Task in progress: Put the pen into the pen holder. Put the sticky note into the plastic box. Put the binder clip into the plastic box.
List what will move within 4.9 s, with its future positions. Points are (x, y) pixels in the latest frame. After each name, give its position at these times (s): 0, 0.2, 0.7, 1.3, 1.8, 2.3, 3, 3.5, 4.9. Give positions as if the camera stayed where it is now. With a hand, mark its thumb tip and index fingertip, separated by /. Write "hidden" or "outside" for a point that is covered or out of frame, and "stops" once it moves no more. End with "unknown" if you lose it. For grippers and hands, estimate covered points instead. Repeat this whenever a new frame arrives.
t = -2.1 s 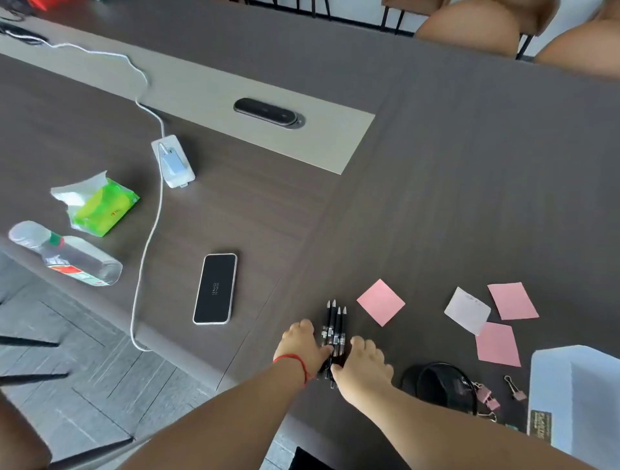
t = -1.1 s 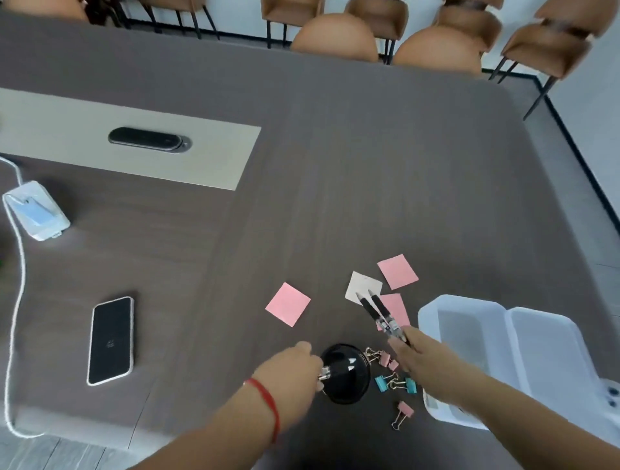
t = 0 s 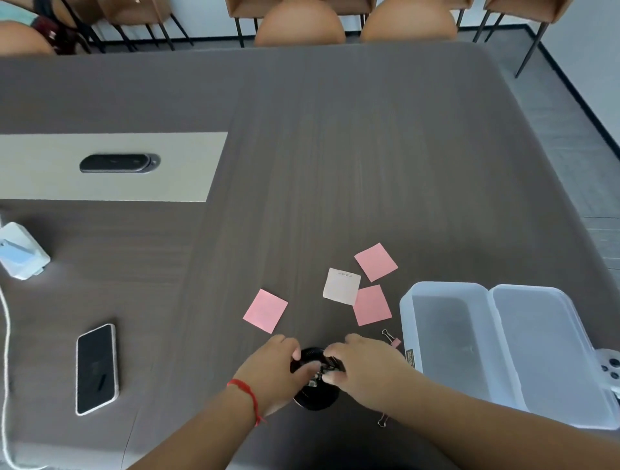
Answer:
pink sticky note: (265, 310) (265, 310) (268, 313) (349, 285) (323, 292) (343, 263) (468, 336) (426, 319) (434, 321)
white sticky note: (341, 286) (341, 286) (341, 286) (334, 273) (328, 308) (350, 282) hidden hidden hidden
pink sticky note: (371, 304) (371, 304) (363, 316) (360, 310) (371, 263) (387, 239) (467, 336) (426, 319) (434, 321)
pink sticky note: (376, 262) (376, 262) (376, 262) (376, 262) (370, 262) (389, 234) (469, 336) (427, 319) (434, 321)
left hand: (317, 359)/(298, 363) (282, 310)/(271, 334) (252, 318)/(247, 319) (334, 289)/(326, 280) (319, 295)/(315, 291) (340, 272)/(341, 262) (475, 334)/(485, 333) (412, 306)/(416, 299) (356, 371)/(375, 355)
right hand: (324, 367)/(324, 349) (349, 319)/(348, 317) (351, 293)/(362, 277) (373, 310)/(380, 294) (381, 260)/(384, 261) (391, 236)/(390, 238) (473, 330)/(476, 324) (439, 313)/(442, 305) (381, 394)/(378, 366)

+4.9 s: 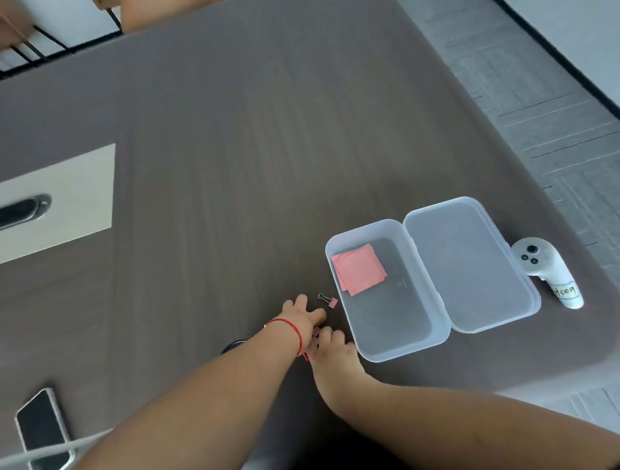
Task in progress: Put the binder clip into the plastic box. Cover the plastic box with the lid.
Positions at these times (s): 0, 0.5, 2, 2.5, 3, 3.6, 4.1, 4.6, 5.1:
bunch of pink binder clips: (316, 331) (307, 340) (377, 324) (377, 312) stops
teal binder clips: hidden (311, 352) hidden (416, 331) stops
pink binder clip: (330, 301) (330, 301) (330, 301) (330, 301) (330, 302) (366, 293) (401, 285) (404, 295) (404, 295)
left hand: (297, 345)/(316, 321) (285, 344)/(303, 330) (400, 319)/(381, 304) (293, 350)/(288, 322) (291, 334)/(281, 322) (289, 335)/(282, 328) (370, 297)/(366, 289) (355, 286)/(317, 259) (346, 275)/(360, 291)
right hand: (327, 356)/(321, 331) (329, 356)/(324, 332) (407, 299)/(402, 293) (350, 396)/(325, 374) (320, 327)/(313, 309) (323, 314)/(317, 301) (400, 289)/(401, 281) (475, 278)/(484, 242) (511, 230)/(522, 199)

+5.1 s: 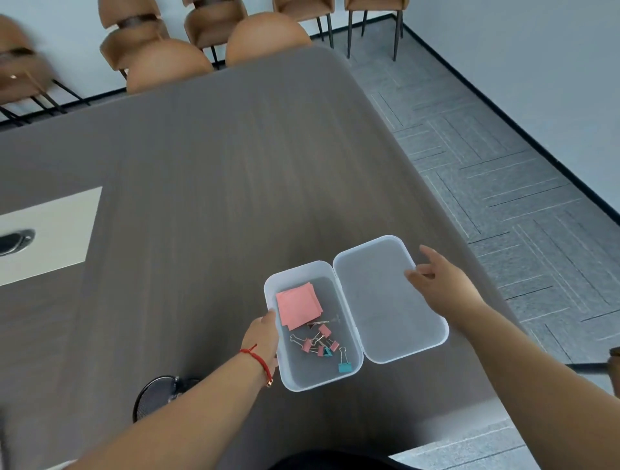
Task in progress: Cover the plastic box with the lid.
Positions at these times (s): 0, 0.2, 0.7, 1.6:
clear plastic box with hinged lid: (351, 312) (354, 312) (349, 311) (313, 323)
left hand: (274, 308)/(288, 323) (275, 310)/(287, 318) (271, 313)/(283, 320) (278, 331)/(280, 324)
right hand: (407, 272)/(421, 247) (401, 261)/(414, 237) (409, 253)/(393, 254) (302, 356)/(297, 344)

